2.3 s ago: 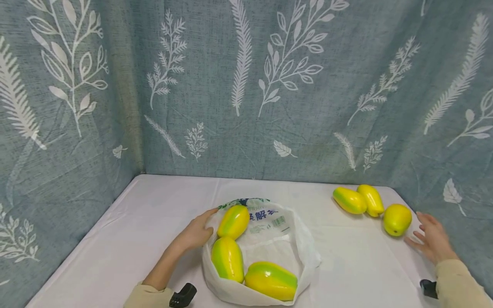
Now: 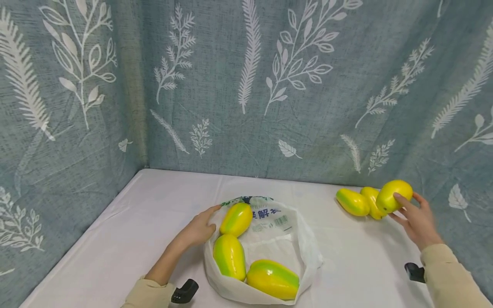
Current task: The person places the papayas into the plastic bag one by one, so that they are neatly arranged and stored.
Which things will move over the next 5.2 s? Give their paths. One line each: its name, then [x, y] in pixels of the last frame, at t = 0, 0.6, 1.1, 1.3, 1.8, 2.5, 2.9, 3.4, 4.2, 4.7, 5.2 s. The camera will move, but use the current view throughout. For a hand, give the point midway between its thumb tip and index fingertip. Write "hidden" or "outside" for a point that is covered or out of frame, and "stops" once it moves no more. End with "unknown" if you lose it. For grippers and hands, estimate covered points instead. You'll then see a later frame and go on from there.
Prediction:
yellow-green papaya: [394, 196] [346, 189] [309, 196] [295, 201] [270, 220] [258, 238] [257, 242] stops
right hand: [390, 191] [343, 181] [305, 186] [291, 191] [264, 208] [252, 223] [253, 225] [253, 226] [292, 195] [323, 182] [355, 183]

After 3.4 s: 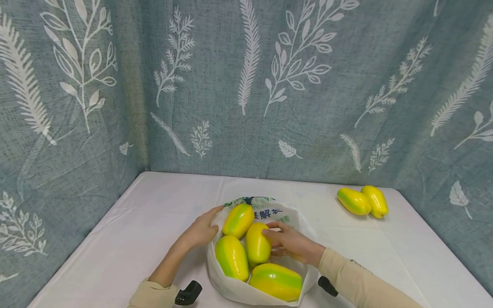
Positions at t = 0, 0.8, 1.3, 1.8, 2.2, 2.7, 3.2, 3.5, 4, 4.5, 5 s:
right hand: [254, 226] [293, 195] [324, 182] [356, 182] [371, 191] [374, 199] [367, 199] [366, 199] [357, 198] stops

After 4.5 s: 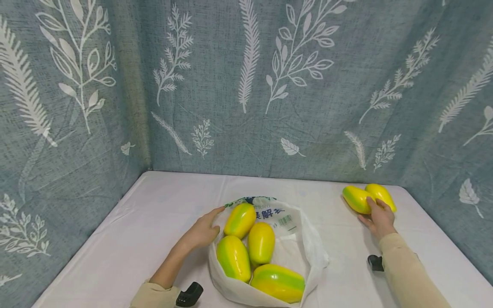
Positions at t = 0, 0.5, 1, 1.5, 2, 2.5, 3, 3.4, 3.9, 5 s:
yellow-green papaya: [358, 199] [358, 201] [359, 200] [359, 200] [359, 200] [360, 193] [349, 191] [333, 193] [316, 196] [275, 213]

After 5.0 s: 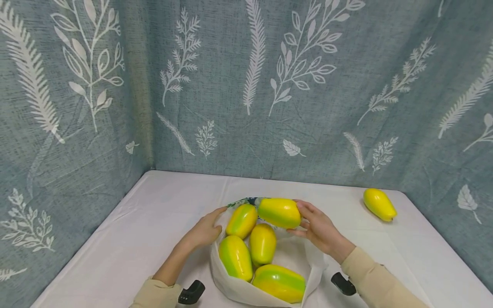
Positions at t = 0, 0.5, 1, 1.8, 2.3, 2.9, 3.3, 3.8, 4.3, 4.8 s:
right hand: [283, 201] [283, 203] [283, 206] [282, 211] [293, 207] [309, 200] [325, 193] [346, 190] [370, 188] [385, 188]

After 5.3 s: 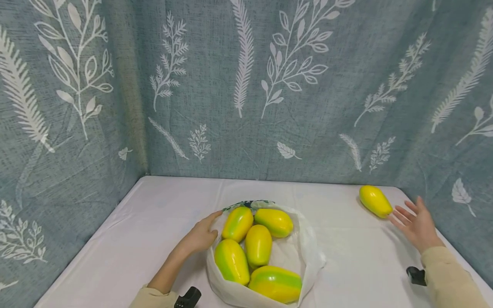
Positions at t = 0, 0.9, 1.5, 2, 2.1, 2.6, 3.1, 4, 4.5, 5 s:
yellow-green papaya: [375, 201] [375, 201] [375, 201] [375, 201] [375, 201] [375, 201] [370, 203] [362, 201] stops
right hand: [396, 197] [409, 205] [406, 209] [400, 204] [399, 204] [392, 202] [384, 202] [375, 196] [370, 200] [370, 196]

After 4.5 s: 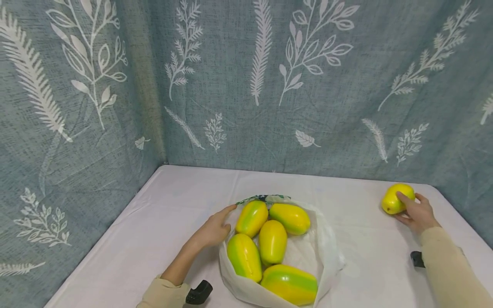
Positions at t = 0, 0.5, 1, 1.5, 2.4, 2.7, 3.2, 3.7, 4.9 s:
yellow-green papaya: [398, 198] [398, 197] [395, 191] [392, 196] [372, 206] [364, 209] [340, 216] [318, 225] [306, 243]
right hand: [395, 192] [396, 189] [392, 183] [388, 186] [369, 197] [362, 199] [339, 205] [318, 213] [307, 225]

